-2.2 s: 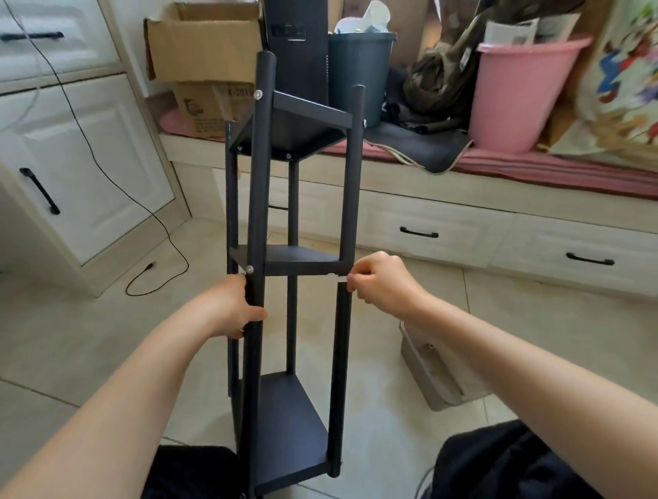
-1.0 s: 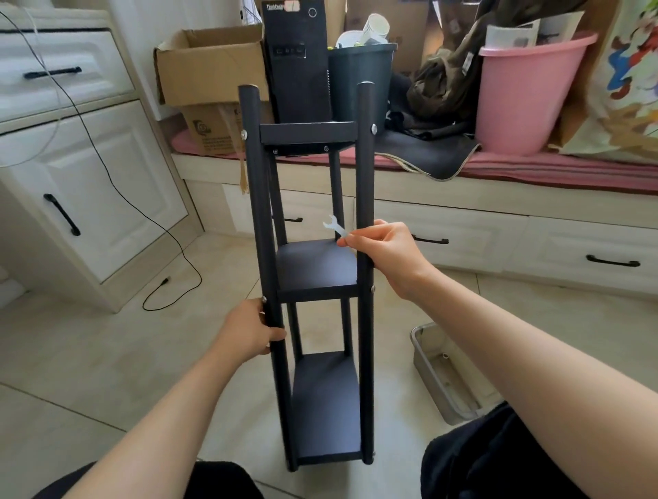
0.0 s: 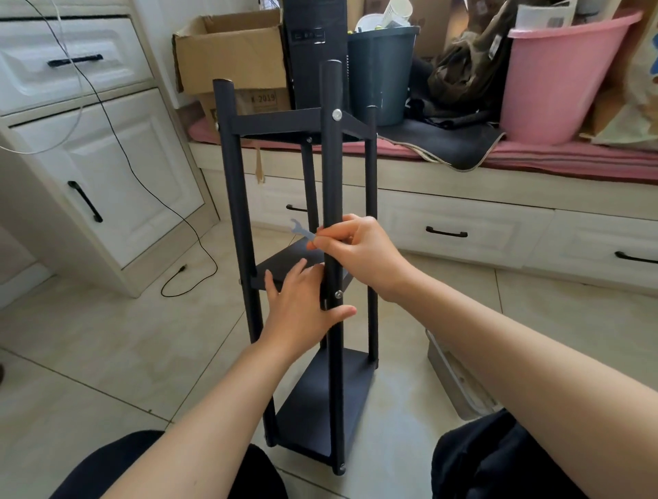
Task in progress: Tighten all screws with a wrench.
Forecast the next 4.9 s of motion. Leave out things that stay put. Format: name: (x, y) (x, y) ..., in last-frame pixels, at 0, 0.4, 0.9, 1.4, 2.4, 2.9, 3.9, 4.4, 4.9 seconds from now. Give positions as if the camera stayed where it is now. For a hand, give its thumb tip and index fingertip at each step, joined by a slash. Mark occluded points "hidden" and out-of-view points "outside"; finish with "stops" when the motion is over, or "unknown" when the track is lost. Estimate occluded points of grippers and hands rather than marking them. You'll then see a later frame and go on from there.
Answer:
black three-tier shelf: (303, 262) (303, 263) (309, 259) (309, 253) (296, 250) (289, 249) (287, 250) (287, 248) (294, 250)
small silver wrench: (305, 233) (335, 235) (350, 299) (319, 288) (293, 284) (291, 283) (289, 282) (299, 283) (309, 284)
left hand: (356, 301)/(335, 277) (337, 297)/(318, 279) (324, 289)/(310, 259) (317, 282)/(304, 253) (299, 282)/(288, 254) (289, 291)/(280, 257) (292, 289)/(277, 253) (290, 287)/(276, 252) (301, 284)/(283, 249)
right hand: (314, 238)/(306, 243) (339, 242)/(334, 246) (356, 308)/(352, 313) (320, 290)/(315, 292) (296, 283)/(292, 282) (280, 285)/(277, 285) (285, 289)/(281, 283) (282, 286)/(279, 291) (315, 292)/(310, 291)

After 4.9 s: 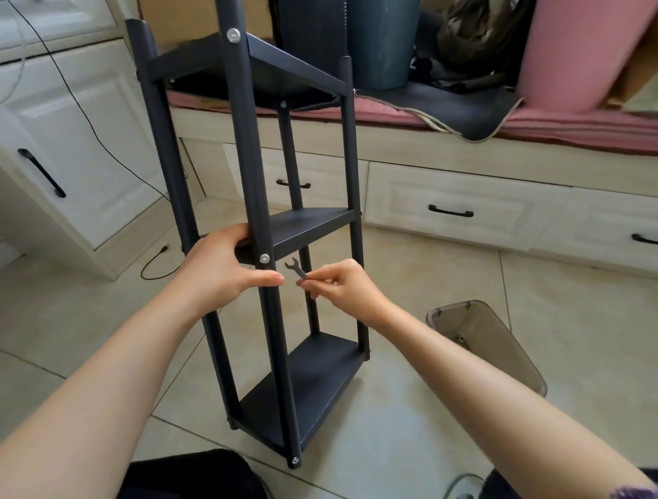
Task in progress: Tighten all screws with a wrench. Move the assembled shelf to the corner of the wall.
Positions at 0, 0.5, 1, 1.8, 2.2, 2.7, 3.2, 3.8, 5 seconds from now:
black three-tier shelf: (278, 235) (318, 238) (351, 237) (350, 234) (338, 236) (339, 221) (345, 160) outside hidden
small silver wrench: (299, 271) (429, 294) (474, 345) (467, 367) (467, 367) (467, 367) (467, 367) (467, 367) hidden
left hand: (286, 276)/(266, 233) (358, 280)/(329, 255) (390, 289)/(360, 272) (401, 293)/(375, 267) (387, 280)/(365, 261) (304, 132)/(267, 121) (310, 94)/(308, 102) outside unknown
right hand: (304, 283)/(299, 281) (449, 298)/(448, 305) (502, 360)/(500, 369) (441, 236)/(425, 247) (385, 164)/(384, 160) (397, 145)/(401, 104) (380, 90)/(377, 89) outside unknown

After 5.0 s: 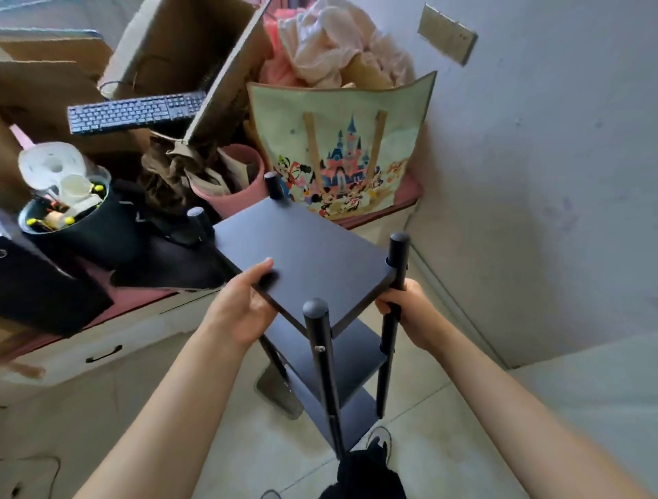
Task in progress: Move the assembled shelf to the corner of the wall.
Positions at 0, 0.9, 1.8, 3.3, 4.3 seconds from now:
black three-tier shelf: (321, 324) (444, 228) (442, 232) (443, 237) (448, 207)
left hand: (273, 260)/(289, 257) (445, 220)/(444, 222) (436, 236)/(430, 236) (408, 217)/(403, 217) (414, 189)/(410, 190)
right hand: (373, 296)/(387, 301) (504, 244)/(499, 241) (476, 248)/(475, 255) (483, 249)/(477, 251) (486, 218)/(482, 218)

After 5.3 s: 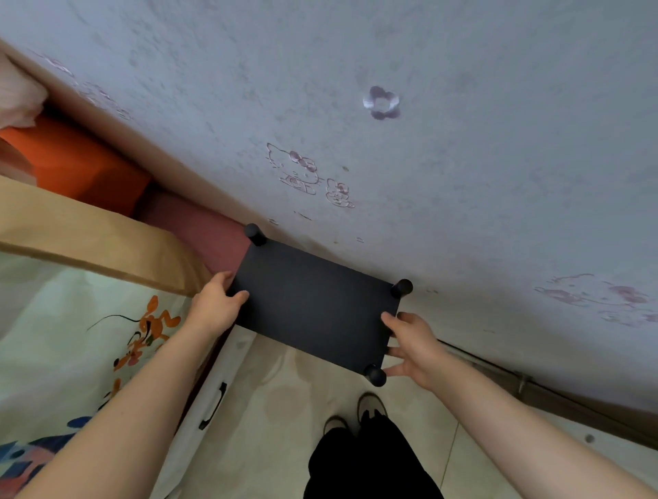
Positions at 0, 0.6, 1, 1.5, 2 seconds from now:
left hand: (243, 290)/(227, 270) (212, 299)/(226, 263) (230, 293)/(240, 260) (231, 288)/(239, 257) (239, 304)/(231, 280)
right hand: (383, 316)/(389, 317) (373, 345)/(378, 314) (387, 340)/(392, 312) (387, 336)/(393, 309) (384, 346)/(385, 335)

